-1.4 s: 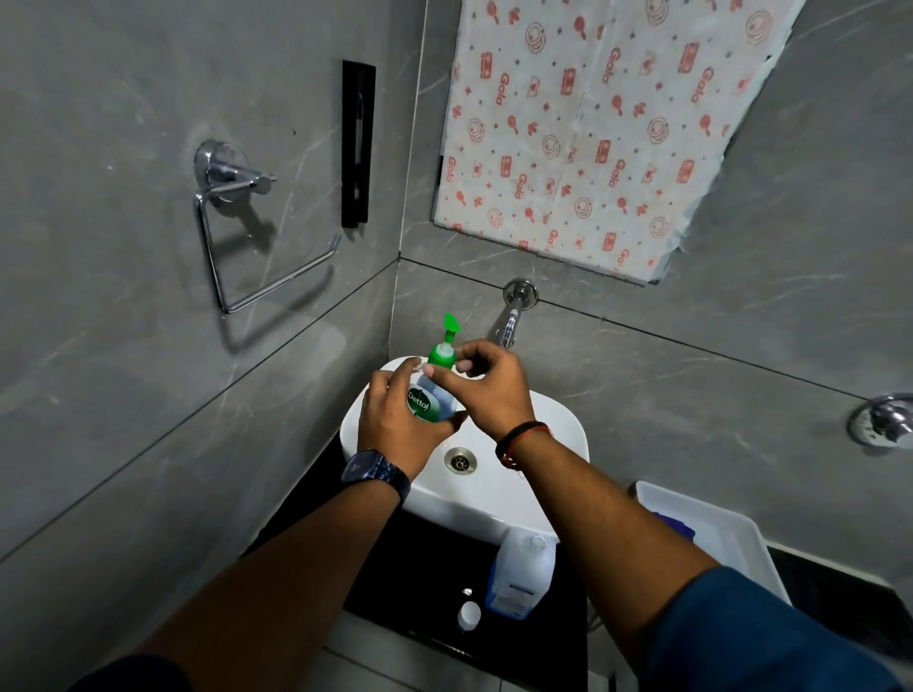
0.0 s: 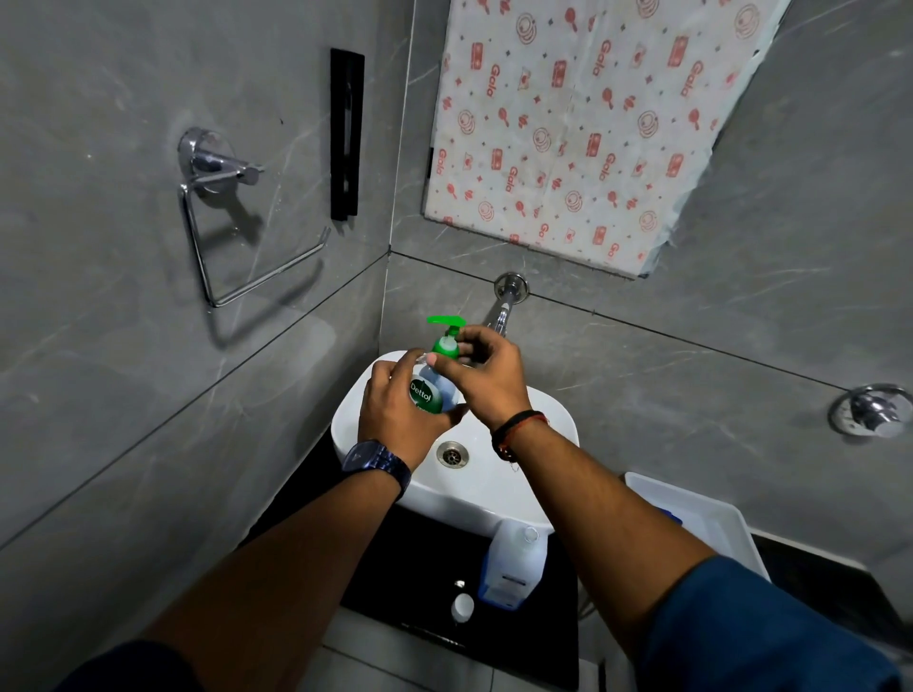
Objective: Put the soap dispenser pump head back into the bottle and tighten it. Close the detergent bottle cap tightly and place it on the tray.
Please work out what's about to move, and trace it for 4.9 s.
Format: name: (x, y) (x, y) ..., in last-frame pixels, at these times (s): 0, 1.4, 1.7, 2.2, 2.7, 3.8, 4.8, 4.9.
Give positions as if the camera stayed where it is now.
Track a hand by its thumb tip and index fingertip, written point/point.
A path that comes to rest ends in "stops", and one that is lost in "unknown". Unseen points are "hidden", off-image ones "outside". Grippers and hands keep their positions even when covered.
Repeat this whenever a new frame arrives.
clear soap dispenser bottle: (432, 390) (431, 395) (430, 398) (430, 394) (409, 398) (326, 504) stops
green pump head: (449, 332) (449, 335) (447, 337) (447, 335) (415, 349) (320, 480) stops
white bottle cap: (462, 608) (462, 608) (462, 608) (462, 608) (462, 608) (462, 608) (464, 597) (462, 575)
left hand: (462, 413)/(425, 357) (456, 422)/(421, 361) (451, 424)/(418, 362) (462, 421)/(416, 359) (442, 420)/(395, 362) (361, 526)/(309, 484) (472, 604)/(465, 586) (472, 570)/(461, 555)
right hand: (427, 361)/(447, 337) (422, 361)/(441, 343) (416, 362)/(446, 336) (439, 327)/(451, 330) (428, 345)/(408, 335) (500, 539)/(561, 536) (494, 590)/(525, 543) (494, 593)/(525, 545)

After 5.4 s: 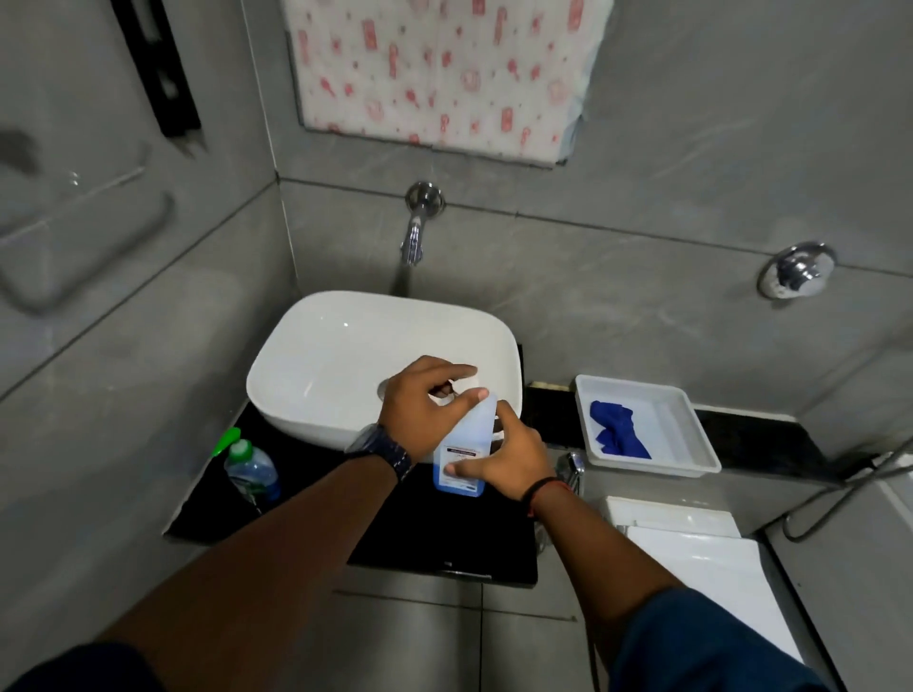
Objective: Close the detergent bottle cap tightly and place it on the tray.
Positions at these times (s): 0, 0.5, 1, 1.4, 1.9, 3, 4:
blue detergent bottle: (466, 449) (473, 408) (481, 390) (466, 391) (463, 391) (502, 341) (678, 382)
white bottle cap: (438, 435) (477, 341) (489, 334) (472, 327) (465, 324) (511, 278) (696, 356)
left hand: (481, 390)/(473, 369) (485, 353)/(498, 324) (461, 331)/(464, 317) (508, 347)/(479, 318) (486, 331)/(459, 314) (529, 286)/(504, 277) (624, 405)/(605, 376)
right hand: (444, 470)/(475, 412) (452, 428)/(483, 368) (460, 411)/(497, 358) (443, 408)/(480, 349) (441, 404)/(477, 356) (462, 365)/(505, 334) (666, 389)/(691, 382)

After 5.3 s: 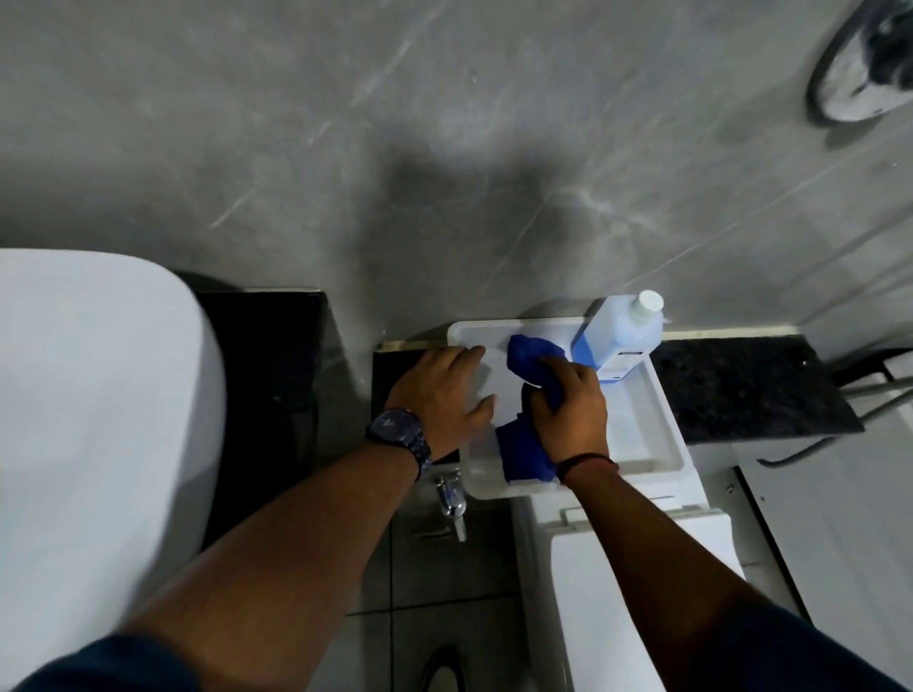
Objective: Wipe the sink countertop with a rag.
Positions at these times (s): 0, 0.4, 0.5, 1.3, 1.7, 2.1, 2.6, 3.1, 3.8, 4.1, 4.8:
blue rag: (529, 404) (375, 626) outside outside outside outside outside outside outside outside (522, 474)
left hand: (493, 397)/(478, 342) outside/(239, 568) outside outside outside outside outside outside outside outside (486, 483)/(474, 425)
right hand: (539, 392)/(544, 358) (411, 575)/(433, 496) outside/(306, 648) outside outside outside outside outside outside outside (530, 459)/(526, 416)

